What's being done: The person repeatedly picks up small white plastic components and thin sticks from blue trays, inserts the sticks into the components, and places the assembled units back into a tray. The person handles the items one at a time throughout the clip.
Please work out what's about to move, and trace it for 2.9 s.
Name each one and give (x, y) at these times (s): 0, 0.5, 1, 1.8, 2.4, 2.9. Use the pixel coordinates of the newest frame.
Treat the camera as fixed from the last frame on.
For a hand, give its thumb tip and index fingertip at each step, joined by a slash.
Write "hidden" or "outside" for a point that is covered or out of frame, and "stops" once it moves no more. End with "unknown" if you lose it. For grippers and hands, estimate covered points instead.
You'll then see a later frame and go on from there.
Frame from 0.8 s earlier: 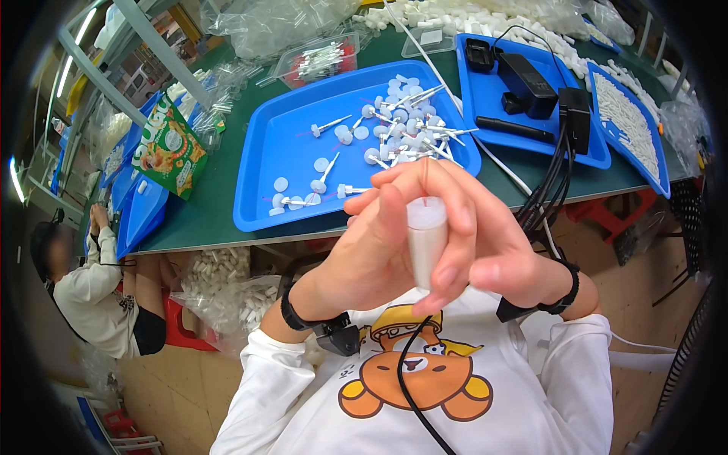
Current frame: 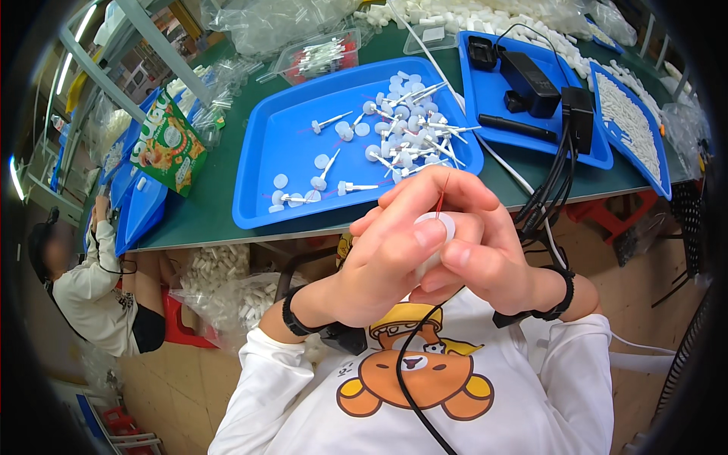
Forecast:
white plastic tube with cap and red wire: (432, 237) (451, 240) (437, 242) (408, 245) (385, 232) (194, 271)
left hand: (436, 210)/(486, 202) (457, 243)/(507, 227) (445, 225)/(493, 212) (434, 214)/(457, 210) (310, 150)/(451, 190) (198, 284)/(198, 265)
right hand: (451, 249)/(386, 196) (459, 257)/(425, 214) (453, 243)/(405, 209) (466, 193)/(404, 203) (509, 163)/(400, 181) (609, 142)/(505, 90)

